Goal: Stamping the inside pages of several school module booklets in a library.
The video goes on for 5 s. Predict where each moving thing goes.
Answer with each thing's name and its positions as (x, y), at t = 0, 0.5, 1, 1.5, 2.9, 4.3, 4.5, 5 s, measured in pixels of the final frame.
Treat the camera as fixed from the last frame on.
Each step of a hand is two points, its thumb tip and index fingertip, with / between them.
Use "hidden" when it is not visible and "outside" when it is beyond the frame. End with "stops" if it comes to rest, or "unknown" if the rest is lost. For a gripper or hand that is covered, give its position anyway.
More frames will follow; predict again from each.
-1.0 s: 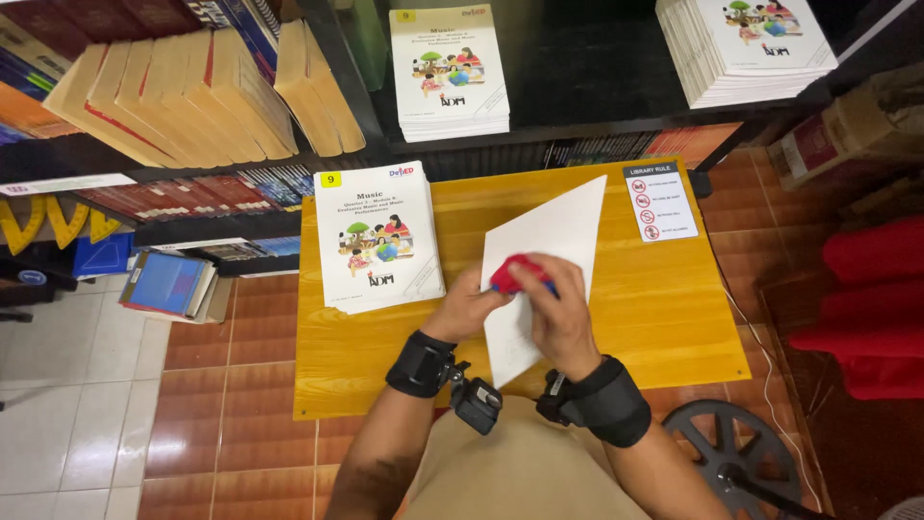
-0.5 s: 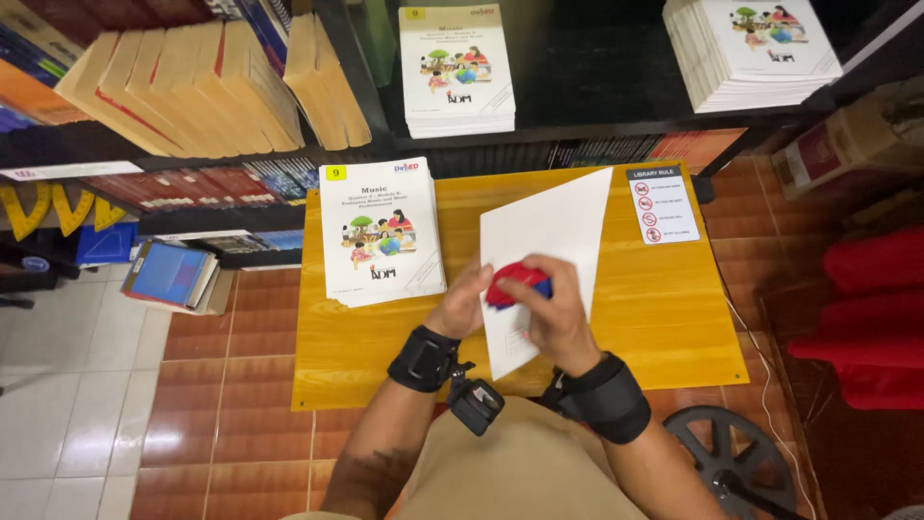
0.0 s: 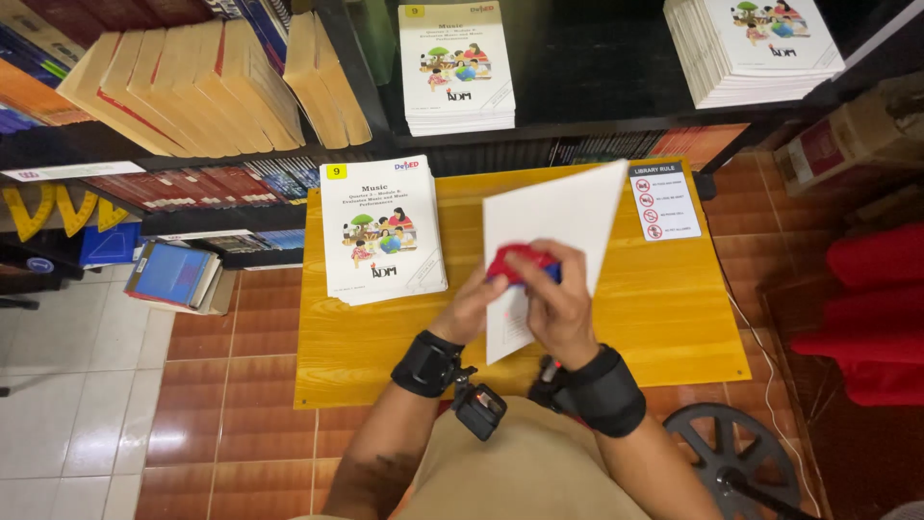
white module booklet: (546, 257) (550, 264) (538, 268) (528, 268) (529, 246) (512, 224) (535, 224) (531, 231)
red and blue cloth: (523, 264) (528, 258) (535, 275) (543, 274) (534, 273) (509, 283) (507, 269) (523, 285)
left hand: (499, 279)/(523, 255) (510, 286)/(530, 267) (505, 278)/(518, 266) (498, 280)/(513, 271) (497, 276)/(509, 265) (472, 267)/(500, 252) (470, 265)/(512, 263) (496, 277)/(507, 267)
right hand: (538, 284)/(512, 257) (543, 282)/(519, 247) (549, 295)/(521, 270) (559, 292)/(536, 266) (549, 290)/(524, 267) (532, 296)/(496, 278) (517, 285)/(493, 263) (539, 306)/(512, 280)

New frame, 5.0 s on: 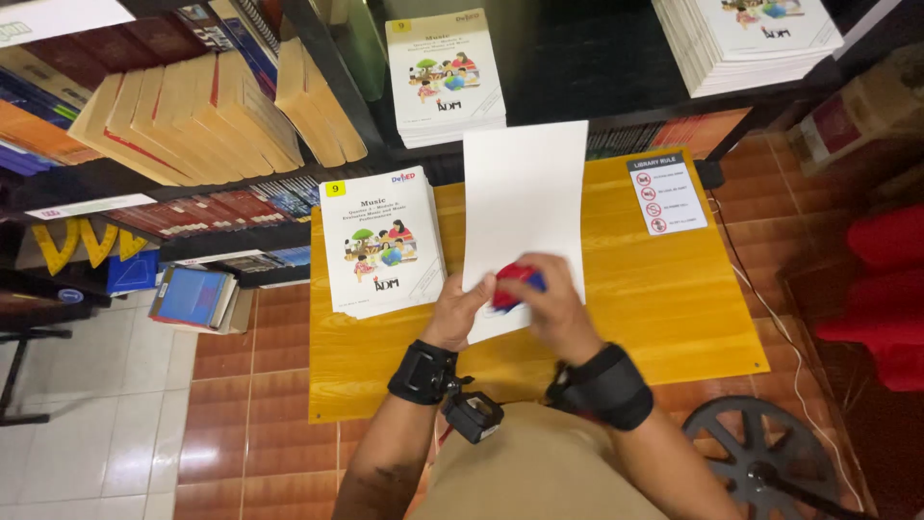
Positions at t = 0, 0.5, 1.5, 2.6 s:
white module booklet: (524, 230) (510, 234) (524, 215) (506, 207)
red and blue cloth: (517, 286) (552, 270) (514, 278) (566, 264)
left hand: (491, 279)/(503, 267) (479, 279)/(489, 262) (479, 261)/(507, 254) (475, 266)/(482, 245)
right hand: (535, 305)/(504, 281) (563, 284)/(538, 264) (534, 298)/(502, 270) (574, 280)/(555, 252)

